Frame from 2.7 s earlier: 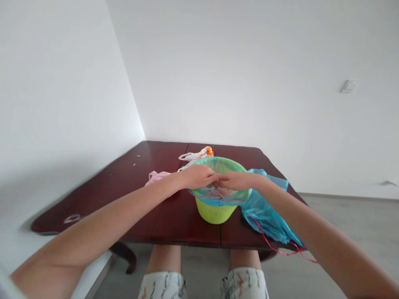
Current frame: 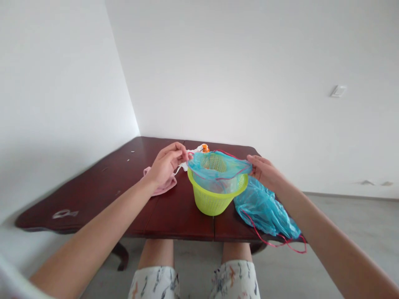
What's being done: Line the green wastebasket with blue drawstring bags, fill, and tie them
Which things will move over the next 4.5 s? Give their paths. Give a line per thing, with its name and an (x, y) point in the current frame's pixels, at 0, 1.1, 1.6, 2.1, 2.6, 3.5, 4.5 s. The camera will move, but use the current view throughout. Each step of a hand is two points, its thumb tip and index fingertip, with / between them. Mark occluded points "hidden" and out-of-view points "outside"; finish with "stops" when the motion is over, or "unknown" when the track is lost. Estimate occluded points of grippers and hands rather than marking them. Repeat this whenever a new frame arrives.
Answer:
blue drawstring bag: (218, 171) (218, 164) (222, 170) (223, 177) (224, 178) (222, 180) (223, 195)
left hand: (186, 152)/(184, 155) (193, 121)/(188, 121) (186, 135)/(181, 139) (249, 147)/(251, 110) (244, 135)/(243, 150) (228, 139)/(225, 154) (227, 164)/(231, 170)
right hand: (246, 158)/(247, 164) (246, 131)/(249, 132) (281, 153)/(279, 154) (248, 127)/(250, 132) (239, 143)/(241, 144) (240, 149)/(242, 156) (232, 150)/(228, 167)

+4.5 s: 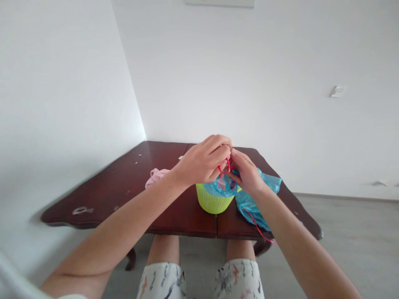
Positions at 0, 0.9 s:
blue drawstring bag: (221, 186) (220, 176)
left hand: (224, 160)/(228, 165) (209, 190)/(206, 206)
right hand: (228, 147)/(226, 163) (236, 151)/(238, 153)

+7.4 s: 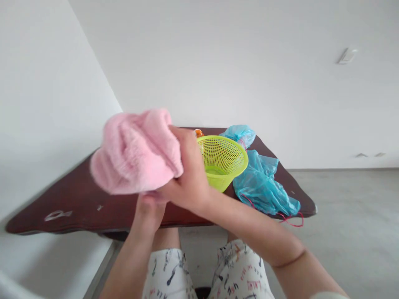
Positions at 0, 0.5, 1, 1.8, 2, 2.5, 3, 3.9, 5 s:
blue drawstring bag: (262, 186) (262, 186) (262, 186) (256, 256) (248, 272) (231, 286) (219, 260) (214, 269) (237, 68)
pink towel: (137, 152) (124, 181) (129, 182) (137, 184) stops
right hand: (152, 172)/(159, 131) (182, 263)/(179, 233) (267, 208)/(267, 196) (249, 229)/(243, 232) (265, 232)/(255, 227) (234, 246)/(237, 245) (262, 237)/(264, 236) (232, 264)/(235, 227) outside

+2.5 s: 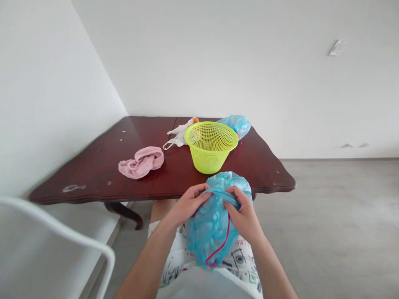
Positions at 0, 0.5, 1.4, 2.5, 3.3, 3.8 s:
blue drawstring bag: (216, 218) (209, 204) (204, 203) (224, 56) (218, 89) (223, 97)
right hand: (221, 200)/(224, 200) (241, 190)/(245, 193) (218, 208)/(222, 184) outside (258, 71)/(263, 71) (261, 53)/(265, 53)

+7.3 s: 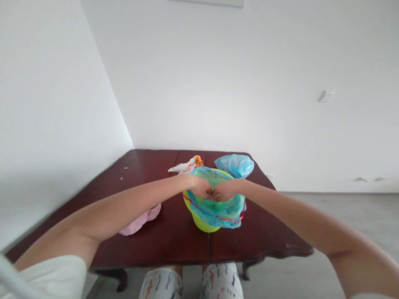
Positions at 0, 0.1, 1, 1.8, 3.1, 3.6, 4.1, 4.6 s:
blue drawstring bag: (217, 201) (216, 200) (218, 195) (216, 198) (215, 192) (215, 192) (214, 193) (216, 197)
green mesh wastebasket: (211, 205) (211, 205) (211, 205) (211, 205) (211, 205) (211, 205) (217, 196) (217, 193)
left hand: (213, 195)/(212, 192) (208, 187)/(211, 185) (205, 174)/(207, 169) (194, 217)/(197, 198) (194, 212)/(192, 210) (193, 179)/(187, 185) (190, 183)/(183, 190) (201, 196)/(198, 201)
right hand: (211, 183)/(212, 182) (216, 182)/(215, 181) (229, 177)/(227, 179) (243, 223)/(236, 211) (234, 220)/(229, 222) (234, 215)/(234, 198) (237, 214)/(237, 198) (242, 201)/(235, 200)

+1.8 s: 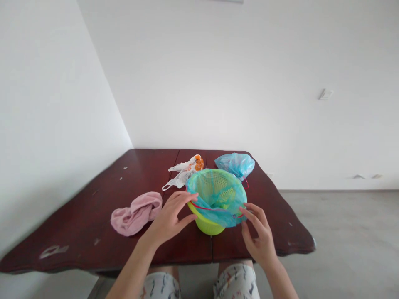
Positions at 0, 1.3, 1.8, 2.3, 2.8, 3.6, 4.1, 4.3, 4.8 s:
green mesh wastebasket: (214, 203) (214, 203) (214, 203) (218, 196) (218, 193) (219, 196) (217, 196) stops
left hand: (196, 217)/(198, 198) (196, 211)/(194, 210) (195, 178)/(188, 184) (191, 182)/(184, 190) (203, 195)/(199, 200) (196, 191)/(196, 201) (226, 189)/(223, 190) unknown
right hand: (245, 221)/(239, 210) (237, 219)/(231, 221) (236, 214)/(236, 197) (239, 213)/(239, 197) (244, 199)/(237, 199) (246, 196)/(238, 202) (218, 202)/(220, 208) (211, 209)/(231, 219) (265, 213)/(258, 201)

